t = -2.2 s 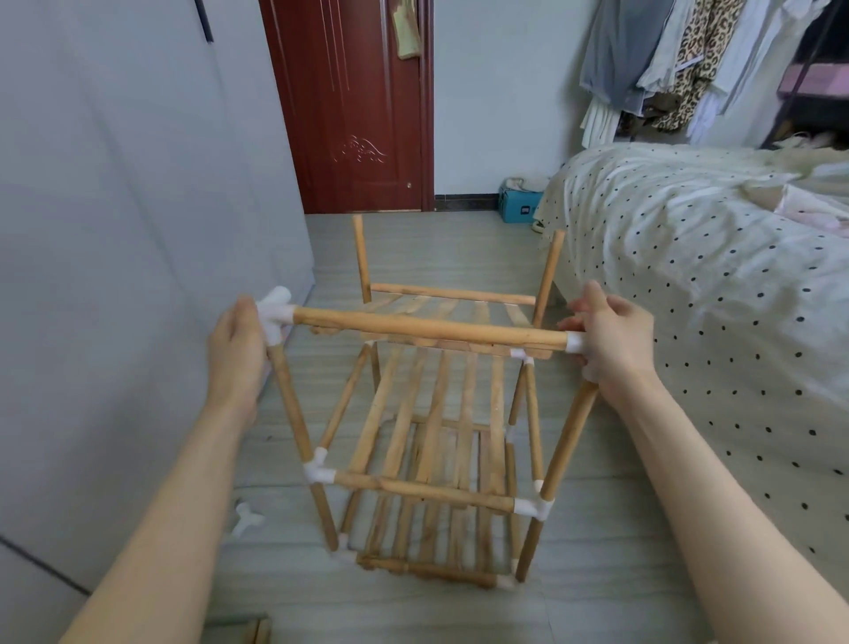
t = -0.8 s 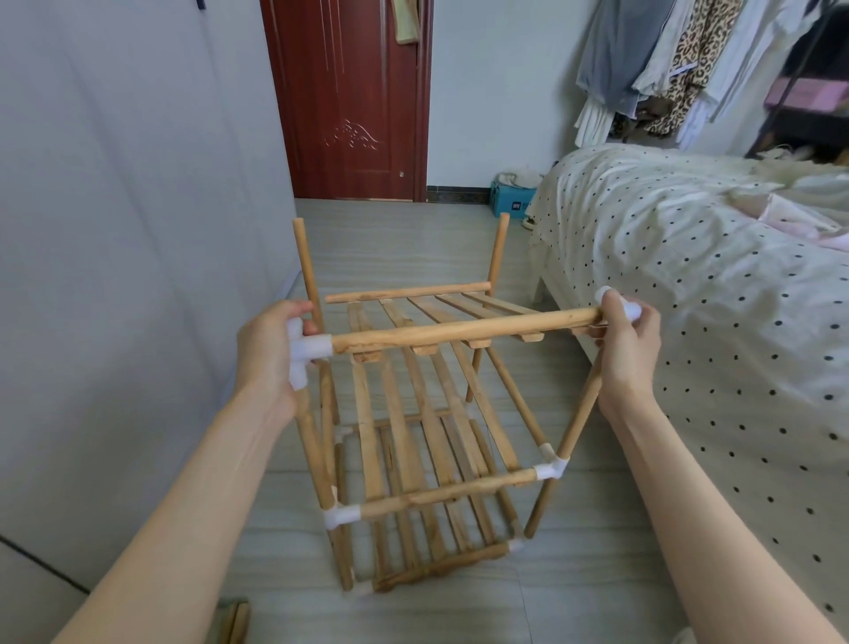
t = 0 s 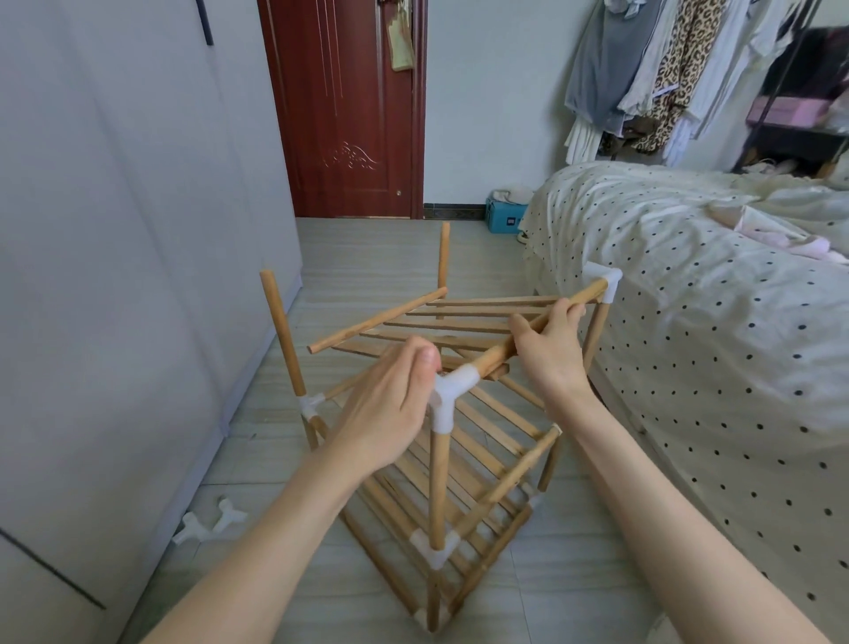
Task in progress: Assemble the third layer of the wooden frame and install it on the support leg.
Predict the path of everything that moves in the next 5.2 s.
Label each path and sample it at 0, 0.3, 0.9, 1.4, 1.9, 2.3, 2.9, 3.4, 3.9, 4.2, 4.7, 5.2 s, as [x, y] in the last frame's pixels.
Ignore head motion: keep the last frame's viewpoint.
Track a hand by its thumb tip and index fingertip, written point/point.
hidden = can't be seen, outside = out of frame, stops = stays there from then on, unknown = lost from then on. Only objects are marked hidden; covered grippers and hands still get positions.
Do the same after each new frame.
wooden rack frame: [458, 445] [449, 429] [448, 423] [458, 405] [465, 398] [465, 398] [465, 398] [465, 398] [465, 398] [465, 407] [470, 420] [464, 419]
slatted wooden shelf panel: [444, 329] [477, 316] [474, 313] [478, 292] stops
wooden rod: hidden hidden hidden hidden outside outside outside [262, 475] [442, 375] [422, 345] [451, 335] [459, 337]
left hand: [426, 350]/[439, 376] [423, 347]/[437, 327] [317, 345]/[300, 313] [363, 351]/[358, 338] [284, 526]/[280, 499] outside [246, 638]/[246, 593] [307, 441]/[314, 408] [493, 340]/[506, 306] [484, 325]/[499, 293] [522, 332]/[542, 302] [534, 329]/[555, 303]
right hand: [513, 311]/[561, 291] [569, 284]/[576, 280] [578, 339]/[605, 310] [569, 367]/[613, 359] [331, 515]/[346, 518] outside/[305, 608] [323, 624]/[334, 601] [417, 457]/[425, 469] [616, 337]/[640, 342] [609, 317]/[614, 319] [607, 337]/[606, 347] [608, 339]/[609, 339]

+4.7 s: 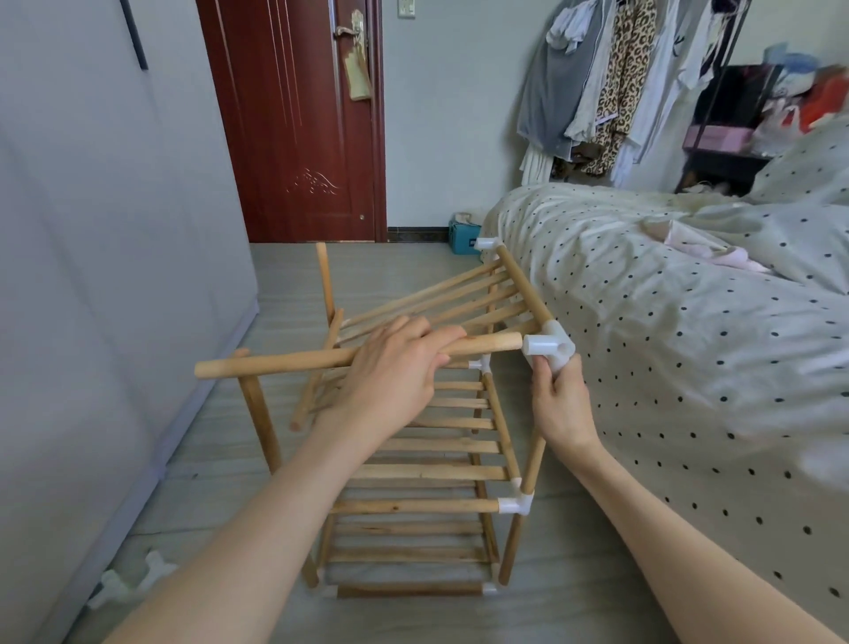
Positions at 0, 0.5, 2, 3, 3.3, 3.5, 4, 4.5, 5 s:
wooden rod: [361, 356] [364, 359] [391, 358] [407, 349] [442, 339] stops
white three-way plastic connector: [157, 568] [157, 568] [157, 568] [157, 568] [157, 568] [157, 568] [157, 568] [168, 585] [130, 555]
left hand: [446, 349]/[467, 318] [459, 346]/[481, 318] [473, 358]/[459, 340] [467, 362]/[481, 328] [329, 417]/[355, 392] [207, 453]/[233, 433] [114, 638]/[113, 603] [159, 587]/[166, 575] [148, 550]/[124, 556]
right hand: [538, 351]/[540, 361] [540, 353]/[542, 353] [575, 320]/[550, 326] [512, 406]/[559, 395] [319, 473]/[338, 453] [218, 538]/[232, 520] [195, 622]/[201, 591] [240, 638]/[241, 608] [202, 592]/[215, 580]

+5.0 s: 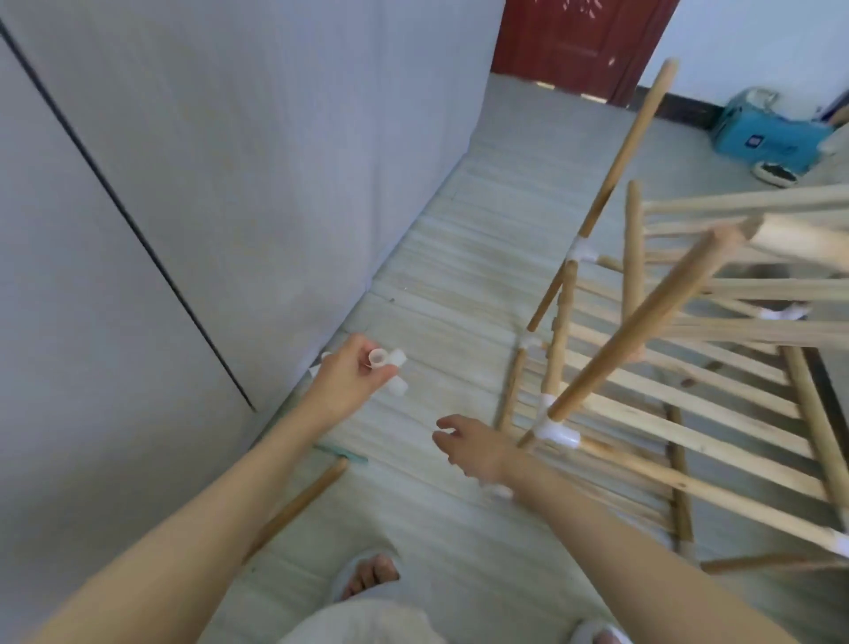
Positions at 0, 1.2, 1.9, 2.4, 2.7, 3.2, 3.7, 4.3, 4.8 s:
wooden rack frame: [677, 385] [677, 385] [677, 385] [677, 385] [677, 385] [635, 401] [632, 405] [679, 390] [678, 406]
wooden rod: [809, 242] [809, 242] [809, 242] [836, 286] outside outside outside outside outside
white three-way plastic connector: [387, 367] outside [779, 225] [814, 176] [813, 185] [842, 207] [830, 230] outside outside
left hand: [395, 366]/[378, 362] outside [827, 163]/[721, 199] [804, 129]/[838, 94] [782, 149]/outside [818, 171]/outside [823, 208]/outside outside outside
right hand: [432, 428]/[434, 418] outside outside/[833, 289] outside outside outside outside outside outside

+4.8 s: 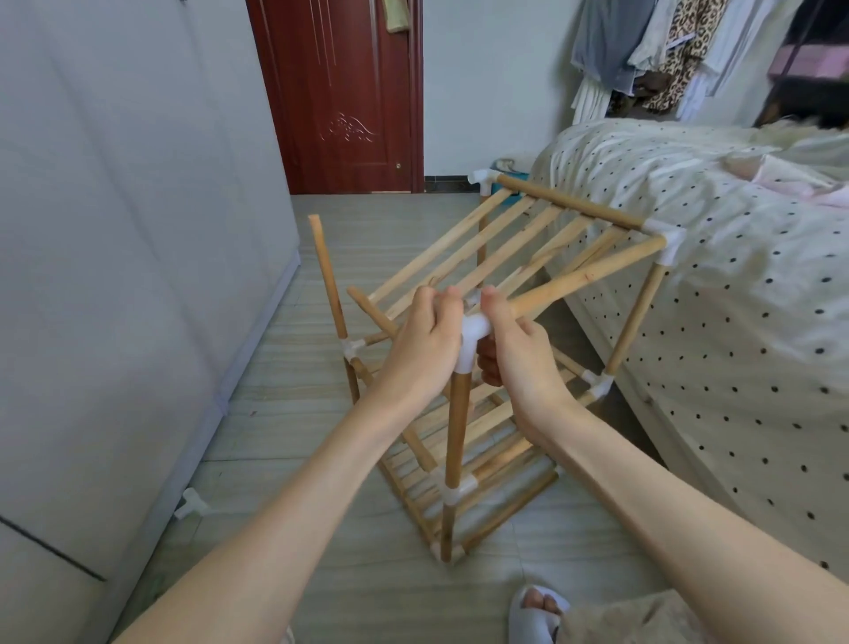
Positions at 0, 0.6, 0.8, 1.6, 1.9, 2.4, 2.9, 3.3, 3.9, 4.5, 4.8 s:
wooden rack frame: [484, 405] [493, 401] [493, 388] [459, 373] [461, 384] [459, 362] [460, 390] [467, 394] [478, 395] stops
slatted wooden shelf panel: [504, 259] [504, 259] [504, 259] [477, 268] [471, 266] [444, 282] [447, 254] [449, 247] [446, 241] stops
wooden rod: [584, 276] [600, 286] [586, 273] [617, 252] [617, 235] [600, 231] stops
white three-way plastic connector: [470, 332] [489, 346] [486, 332] [589, 320] [624, 308] [619, 307] [614, 308] [613, 307] [613, 308] [619, 313] [612, 314]
left hand: [453, 282]/[454, 316] [464, 301]/[477, 329] [458, 288]/[475, 316] [527, 335]/[555, 294] [516, 379]/[535, 345] [534, 379]/[551, 359] [555, 334]/[564, 313] [568, 315]/[575, 291] [571, 302]/[574, 285] [620, 314]/[569, 299] [611, 312]/[577, 301]
right hand: [482, 286]/[476, 337] [531, 291]/[528, 345] [533, 281]/[517, 311] [607, 283]/[603, 316] [648, 282]/[623, 292] [629, 270]/[618, 304] [631, 273]/[618, 258] [632, 275]/[619, 258] [633, 273]/[620, 252] [600, 283]/[589, 291] [592, 285]/[582, 294]

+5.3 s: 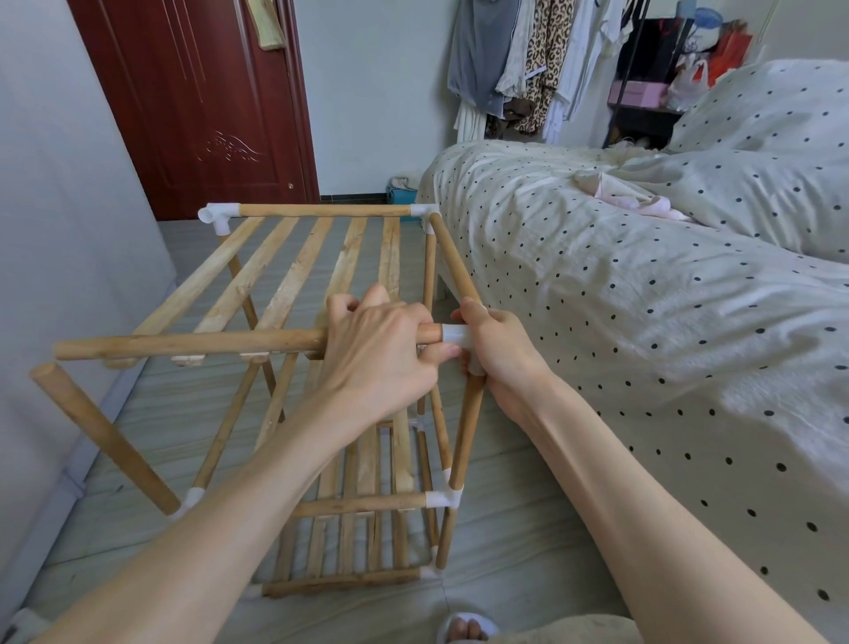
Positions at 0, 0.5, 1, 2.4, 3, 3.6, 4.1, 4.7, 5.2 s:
wooden rack frame: [358, 445] [357, 447] [344, 440] [327, 430] [328, 429] [329, 425] [320, 432] [341, 386] [339, 355]
slatted wooden shelf panel: [300, 272] [297, 274] [298, 270] [302, 268] [299, 260] [301, 261] [299, 260] [295, 309] [304, 295]
wooden rod: [455, 260] [450, 260] [447, 254] [452, 252] [449, 256] [447, 244] [452, 244] [416, 225] [394, 219]
white three-way plastic connector: [462, 339] [468, 339] [478, 336] [478, 336] [478, 336] [478, 336] [480, 319] [495, 273] [486, 252]
left hand: [463, 332]/[439, 326] [452, 335]/[443, 315] [419, 336]/[416, 337] [392, 354]/[379, 335] [395, 347]/[369, 347] [406, 341]/[390, 338] [367, 334]/[387, 310] [439, 294]/[459, 230] [446, 295]/[471, 235]
right hand: [461, 303]/[453, 321] [453, 299]/[444, 320] [455, 278]/[441, 291] [460, 273]/[455, 288] [449, 284]/[439, 290] [457, 274]/[449, 291] [491, 273]/[471, 277] [493, 233]/[474, 254] [456, 320]/[506, 249]

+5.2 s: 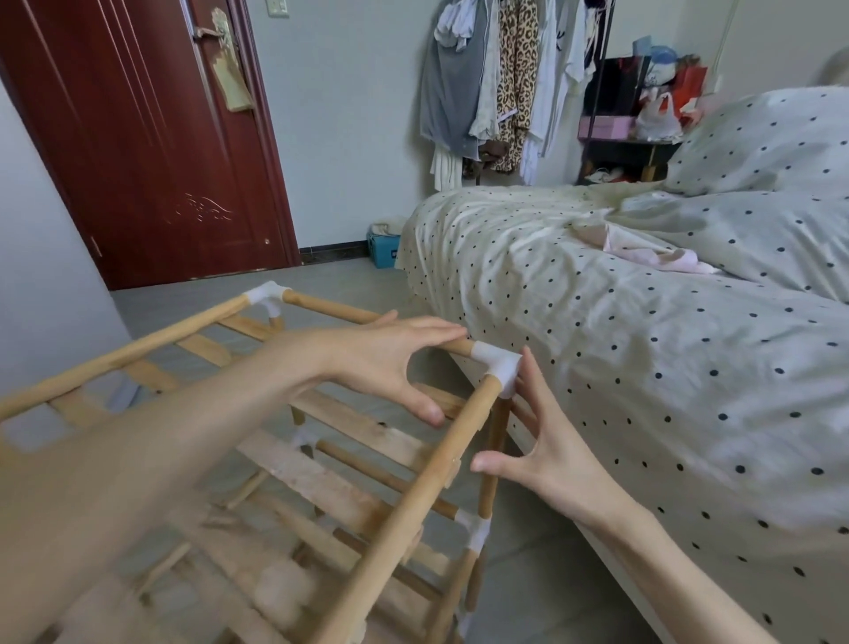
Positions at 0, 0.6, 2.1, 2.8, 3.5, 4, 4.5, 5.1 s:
wooden rack frame: [305, 531] [320, 533] [291, 562] [260, 546] [255, 532] [254, 533] [243, 576] outside
slatted wooden shelf panel: [252, 445] [263, 453] [282, 471] [266, 472] [265, 462] [264, 462] [255, 499] [234, 524]
wooden rod: [371, 319] [374, 319] [348, 313] [315, 328] [309, 326] [304, 326] [299, 328] [194, 382]
white three-way plastic connector: [499, 363] [495, 361] hidden [434, 324] stops
left hand: [449, 420]/[472, 324] [451, 415]/[470, 323] [243, 360]/[243, 306] [55, 358]/[79, 341] [123, 321]/[155, 318] [118, 319]/[158, 324] [53, 382]/[106, 382] outside
right hand: [468, 467]/[520, 344] [457, 432]/[509, 326] [415, 326]/[410, 300] [127, 405]/[180, 343] [126, 380]/[156, 335] [123, 381]/[158, 338] [108, 403]/[135, 335] outside/[16, 596]

